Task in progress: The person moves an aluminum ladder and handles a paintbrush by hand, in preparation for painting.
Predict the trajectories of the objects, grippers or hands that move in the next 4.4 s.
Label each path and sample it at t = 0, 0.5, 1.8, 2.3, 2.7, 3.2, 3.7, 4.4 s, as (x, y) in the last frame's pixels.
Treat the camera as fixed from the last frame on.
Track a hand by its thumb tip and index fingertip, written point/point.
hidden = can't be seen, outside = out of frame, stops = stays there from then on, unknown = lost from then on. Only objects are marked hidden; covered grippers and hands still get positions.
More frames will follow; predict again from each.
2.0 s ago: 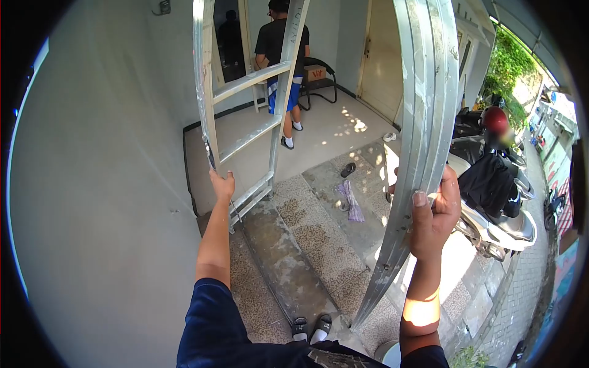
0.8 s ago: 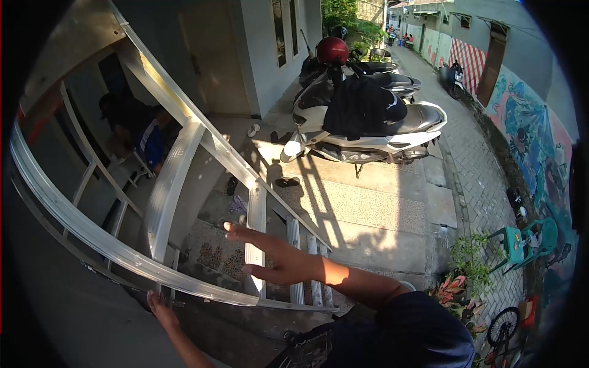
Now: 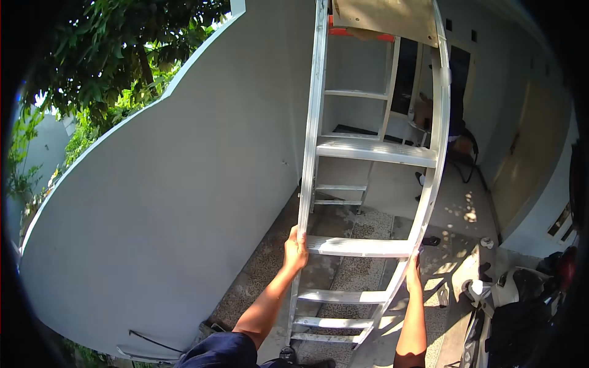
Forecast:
aluminum stepladder: (373, 156) (295, 137) (278, 106) (318, 65) (323, 60) (328, 56) (324, 59) (306, 146)
left hand: (302, 230)/(303, 228) (233, 190)/(240, 201) (262, 192)/(255, 191) (295, 192)/(293, 201) unknown
right hand: (414, 247)/(411, 246) (336, 244)/(340, 242) (329, 170)/(317, 166) (338, 16)/(330, 19) unknown

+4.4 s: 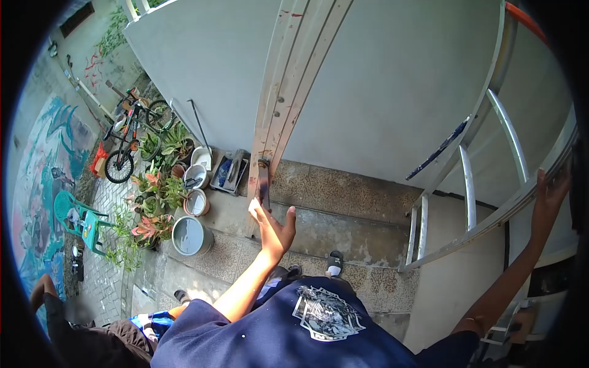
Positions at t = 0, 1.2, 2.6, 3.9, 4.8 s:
aluminum stepladder: (377, 129) (428, 123) (437, 122) (402, 104) (388, 90)
left hand: (293, 211)/(261, 195) (344, 197)/(352, 195) (402, 197)/(395, 190) (472, 263)/(473, 229) (456, 215)/(428, 186)
right hand: (545, 171)/(565, 162) (409, 235)/(401, 234) (473, 233)/(460, 228) (465, 243)/(456, 236) (436, 143)/(442, 150)

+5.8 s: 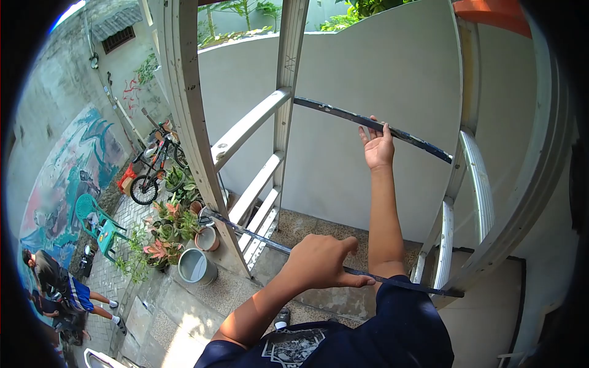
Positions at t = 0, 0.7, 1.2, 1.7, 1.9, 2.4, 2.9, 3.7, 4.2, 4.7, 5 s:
aluminum stepladder: (350, 143) (329, 152) (212, 181) (237, 157) (256, 144) (290, 150) (322, 201) (290, 135) (288, 126) (284, 108) (275, 113)
left hand: (370, 284)/(348, 251) (354, 283)/(347, 258) (176, 269)/(182, 264) (176, 238)/(184, 236) (181, 220)/(185, 219) (226, 161)/(229, 162) (287, 122)/(293, 124) (305, 112)/(304, 125) (309, 118)/(307, 130) stops
right hand: (389, 123)/(382, 124) (373, 155)/(368, 155) (266, 283)/(275, 283) (232, 235)/(248, 236) (236, 237)/(243, 241) (239, 238)/(240, 240) (240, 253)/(243, 255) (240, 249)/(243, 253) (273, 136)/(283, 139) (285, 146)/(292, 154) (283, 141)/(296, 145)

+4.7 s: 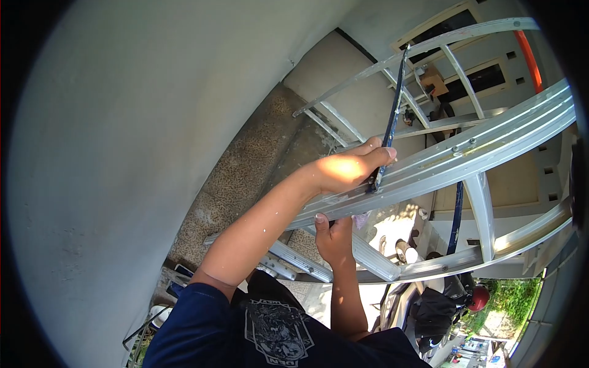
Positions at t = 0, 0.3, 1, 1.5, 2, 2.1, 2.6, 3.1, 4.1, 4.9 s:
aluminum stepladder: (469, 189) (476, 206) (463, 197) (446, 176) (434, 171) (417, 159) (418, 170) (445, 181) (486, 215) (507, 185)
left hand: (393, 152)/(383, 165) (389, 147)/(393, 161) (382, 148)/(381, 173) (378, 138)/(387, 147) (406, 76)/(397, 35) (361, 110)/(373, 69) (428, 106)/(401, 65) (395, 87)/(379, 95) (341, 183)/(346, 198) (423, 143)/(411, 156)
right hand: (313, 214)/(323, 203) (324, 216)/(358, 188) (464, 245)/(459, 234) (442, 203)/(463, 184) (448, 197)/(462, 184) (443, 195)/(460, 183) (459, 178)/(473, 177) (463, 226)/(457, 211) (407, 265)/(396, 258) (434, 248)/(424, 232)

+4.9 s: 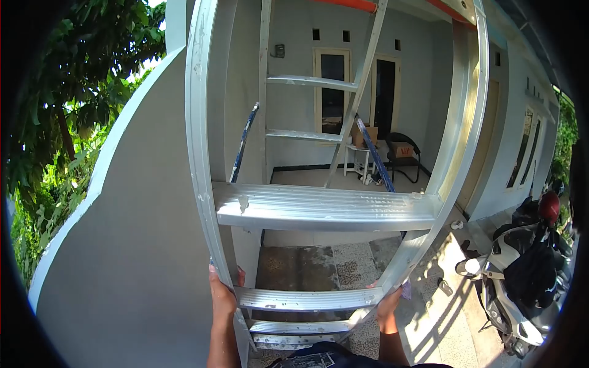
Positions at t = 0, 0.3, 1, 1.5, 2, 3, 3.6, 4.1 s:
aluminum stepladder: (322, 202) (334, 192) (318, 170) (312, 159) (322, 147) (320, 150) (321, 142) (329, 135)
left hand: (207, 267)/(235, 269) (232, 242)/(255, 244) (247, 199)/(257, 203) (250, 181)/(261, 186) (272, 163)/(280, 173) (287, 165)/(293, 170) (294, 163)/(298, 169) (306, 161)/(311, 170)
right hand: (404, 283)/(380, 281) (398, 262)/(389, 259) (381, 231)/(367, 229) (364, 209)/(354, 210) (366, 193)/(356, 195) (363, 175)/(355, 177) (366, 168)/(358, 174) (372, 166)/(364, 171)

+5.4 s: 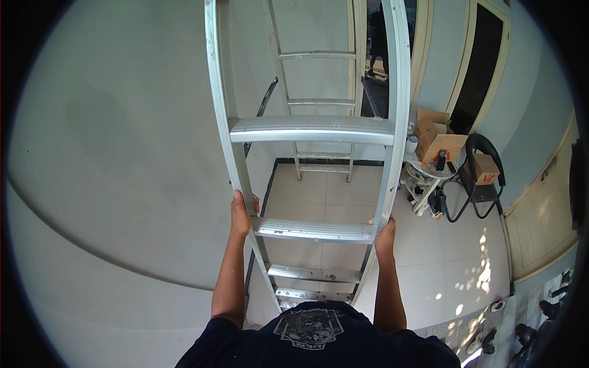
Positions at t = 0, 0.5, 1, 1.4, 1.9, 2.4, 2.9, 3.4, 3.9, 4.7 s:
aluminum stepladder: (313, 132) (305, 143) (313, 139) (313, 138) (313, 139) (313, 139) (307, 135) (309, 134) (310, 128) (310, 124)
left hand: (234, 190)/(255, 200) (241, 215)/(259, 215) (208, 170)/(247, 170) (231, 164)/(245, 162) (229, 164)/(241, 160) (228, 164)/(242, 159) (228, 165)/(242, 160) (230, 170)/(250, 176) stops
right hand: (391, 215)/(374, 220) (380, 231)/(369, 222) (411, 173)/(379, 175) (396, 168)/(380, 167) (396, 170)/(380, 166) (396, 170)/(381, 167) (397, 171)/(378, 170) (396, 193)/(377, 195) (397, 186)/(376, 191) (397, 183)/(377, 189)

